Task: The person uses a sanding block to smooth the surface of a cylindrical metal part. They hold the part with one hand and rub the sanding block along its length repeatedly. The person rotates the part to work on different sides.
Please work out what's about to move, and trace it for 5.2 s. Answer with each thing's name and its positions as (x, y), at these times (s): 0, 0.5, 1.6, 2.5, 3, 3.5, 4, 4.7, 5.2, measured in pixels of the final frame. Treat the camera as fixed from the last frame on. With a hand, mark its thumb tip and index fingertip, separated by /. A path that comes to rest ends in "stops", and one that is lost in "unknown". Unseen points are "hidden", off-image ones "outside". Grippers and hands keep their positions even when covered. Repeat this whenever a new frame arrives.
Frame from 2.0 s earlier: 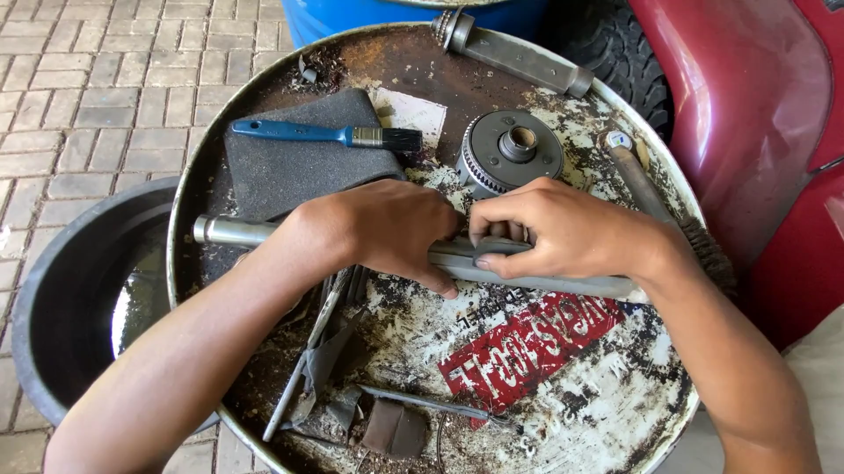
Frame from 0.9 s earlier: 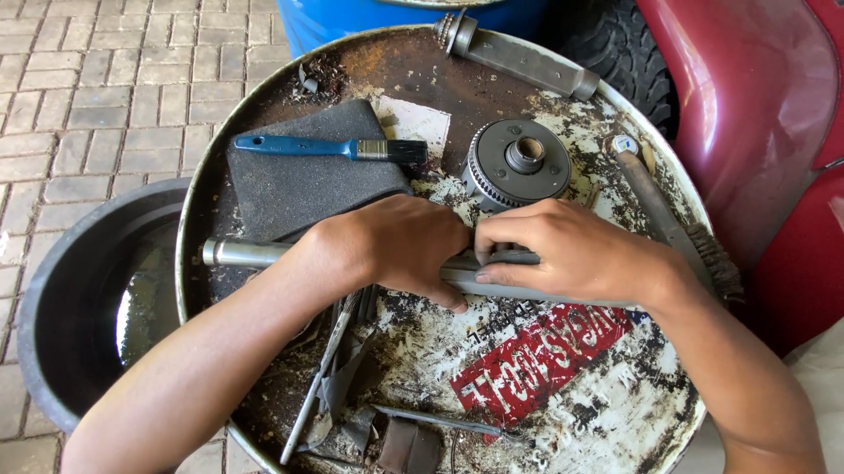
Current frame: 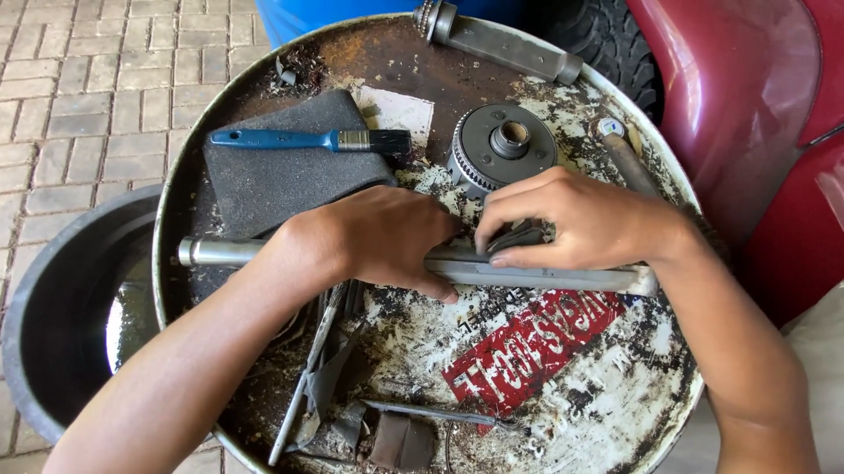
folded dark sandpaper piece: (516, 237) (479, 238) (490, 245) (499, 245) (484, 242) (483, 244) (493, 246) (487, 243) (487, 237)
right hand: (497, 255)/(472, 250) (475, 279)/(501, 260) (491, 269)/(514, 261) (488, 270)/(529, 257) (478, 268)/(507, 266) (476, 269)/(502, 266) (489, 271)/(520, 267) (482, 271)/(515, 264) (477, 272)/(464, 254)

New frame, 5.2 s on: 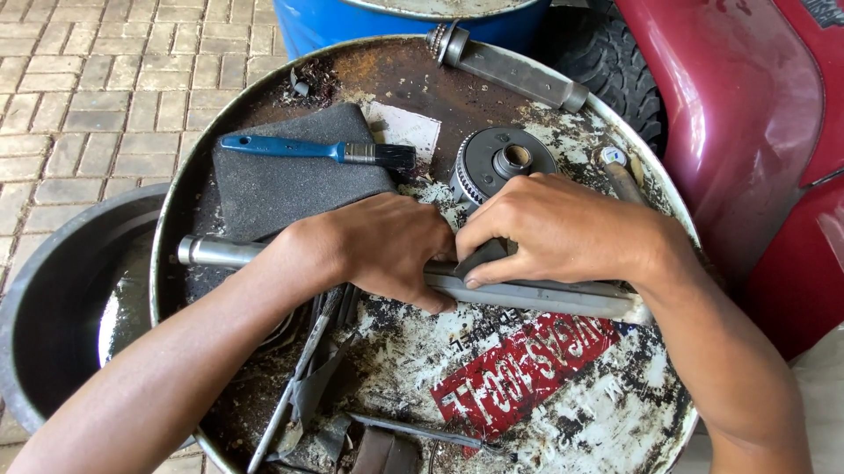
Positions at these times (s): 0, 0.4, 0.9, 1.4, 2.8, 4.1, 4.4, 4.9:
folded dark sandpaper piece: (483, 257) (477, 258) (471, 260) (474, 261) (468, 264) (491, 240) (502, 268) (514, 268)
right hand: (471, 290)/(459, 272) (463, 289)/(470, 283) (456, 294)/(465, 284) (464, 296)/(483, 282) (456, 301)/(472, 282) (483, 249)/(454, 250) (509, 272)/(479, 275) (506, 281)/(517, 293)

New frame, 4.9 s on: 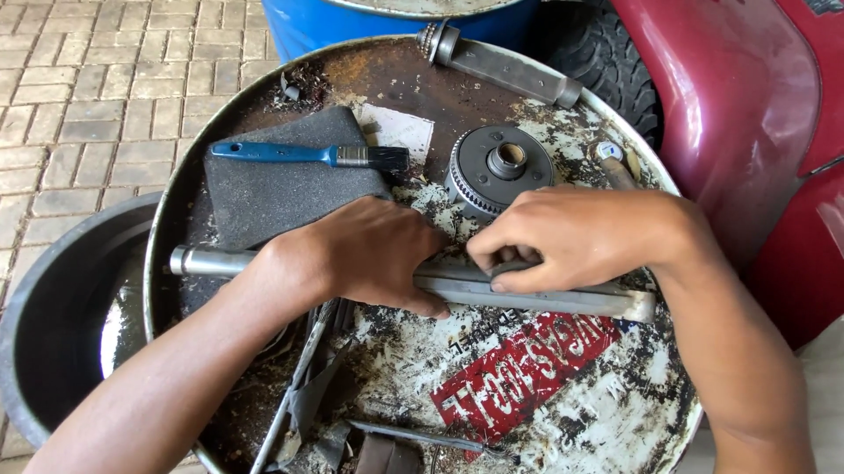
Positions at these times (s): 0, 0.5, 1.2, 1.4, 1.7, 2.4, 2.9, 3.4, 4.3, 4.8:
long metal fork tube: (427, 282) (425, 283) (430, 283) (430, 284) (431, 282) (413, 279) (398, 278) (395, 279) stops
folded dark sandpaper piece: (510, 269) (471, 265) (508, 274) (474, 271) (509, 272) (500, 269) (512, 268) (517, 265) (496, 268) (474, 268)
left hand: (446, 313)/(413, 277) (449, 317)/(413, 278) (447, 315)/(415, 274) (446, 308)/(416, 274) (445, 330)/(411, 271) (452, 317)/(429, 274) (429, 311)/(432, 260) (429, 315)/(430, 261) (433, 310)/(426, 273) (431, 311)/(426, 274)
right hand: (503, 283)/(514, 294) (456, 283)/(447, 285) (487, 295)/(490, 288) (454, 293)/(449, 275) (483, 292)/(483, 280) (481, 299)/(501, 283) (496, 296)/(510, 287) (490, 292)/(516, 293) (472, 299)/(511, 291) (449, 292)/(475, 271)

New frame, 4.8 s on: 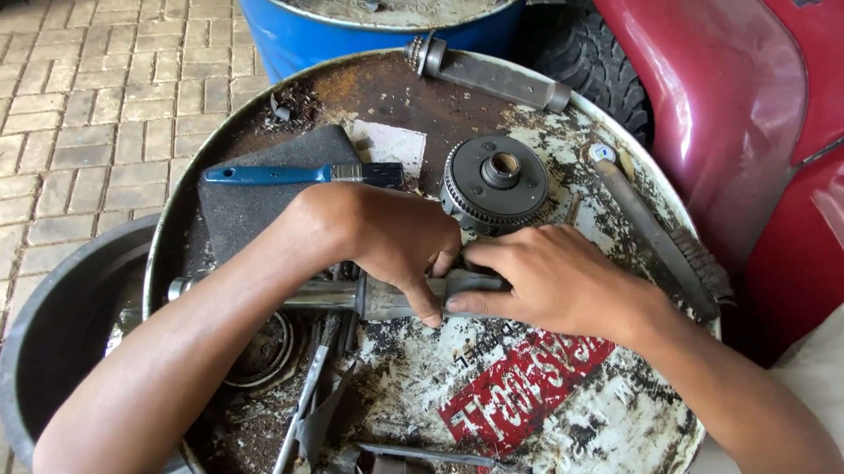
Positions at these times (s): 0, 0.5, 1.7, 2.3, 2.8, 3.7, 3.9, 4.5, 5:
folded dark sandpaper piece: (473, 282) (485, 280) (493, 274) (521, 287) (489, 286) (500, 280) (500, 287) (496, 285) (501, 293)
left hand: (432, 328)/(426, 290) (432, 329)/(426, 291) (432, 331)/(436, 280) (432, 329)/(430, 281) (431, 334)/(436, 297) (429, 332)/(436, 275) (431, 332)/(423, 284) (428, 330)/(406, 287) (427, 332)/(411, 292)
right hand: (449, 309)/(474, 283) (457, 309)/(479, 302) (458, 296)/(491, 294) (497, 300)/(482, 294) (467, 308)/(448, 273) (497, 291)/(470, 265) (488, 298)/(478, 283) (482, 301)/(481, 291) (485, 301)/(486, 293)

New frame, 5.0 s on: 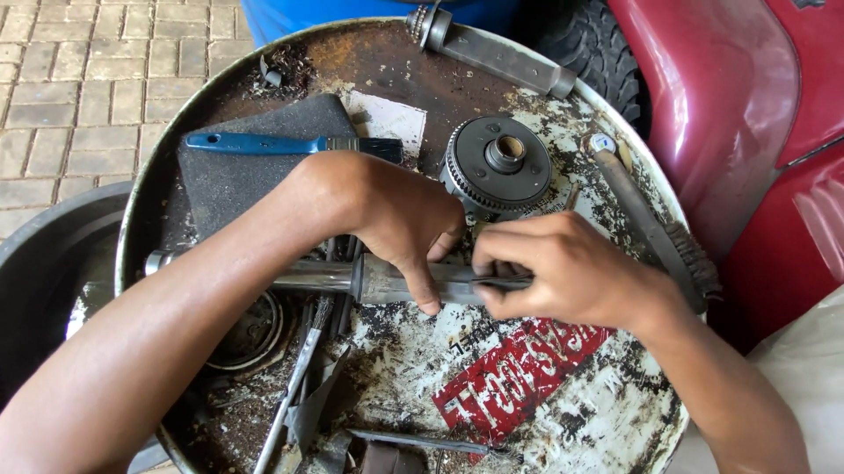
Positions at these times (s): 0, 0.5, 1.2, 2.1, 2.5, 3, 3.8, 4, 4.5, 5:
left hand: (426, 319)/(409, 277) (429, 320)/(398, 269) (429, 320)/(404, 272) (430, 321)/(405, 272) (429, 320)/(401, 275) (429, 322)/(399, 272) (430, 318)/(399, 255) (428, 321)/(403, 267) (432, 323)/(403, 274) (429, 320)/(411, 273)
right hand: (486, 289)/(488, 281) (485, 291)/(491, 279) (477, 287)/(484, 270) (486, 293)/(490, 284) (483, 292)/(483, 279) (468, 286)/(471, 280) (468, 296)/(471, 287) (482, 294)/(483, 288) (470, 302)/(467, 288) (470, 295)/(460, 278)

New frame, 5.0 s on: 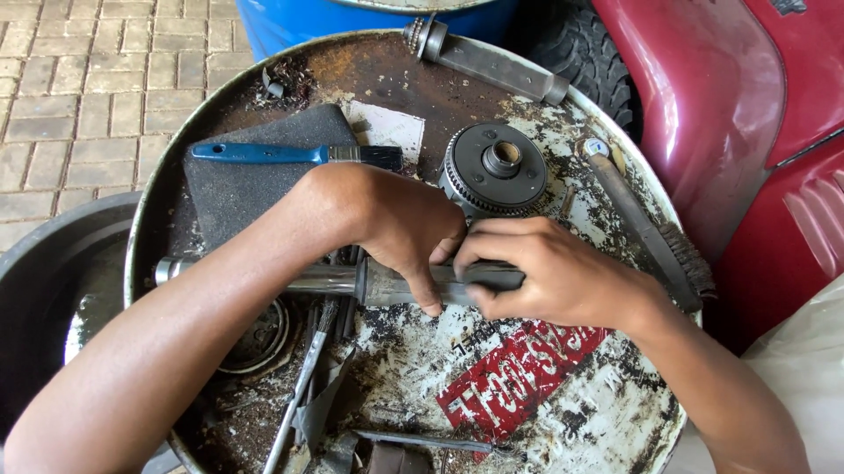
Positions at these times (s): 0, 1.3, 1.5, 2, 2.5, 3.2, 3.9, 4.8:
folded dark sandpaper piece: (492, 276) (480, 273) (491, 268) (473, 282) (471, 277) (461, 278) (456, 281) (451, 281)
left hand: (432, 319)/(414, 274) (432, 319)/(410, 274) (432, 320)/(400, 274) (435, 322)/(397, 270) (433, 322)/(394, 268) (423, 319)/(422, 272) (405, 308)/(420, 275) (404, 310)/(416, 277)
right hand: (472, 294)/(462, 278) (474, 285)/(475, 270) (485, 287)/(500, 273) (479, 297)/(470, 277) (488, 291)/(480, 270) (474, 293)/(474, 271) stops

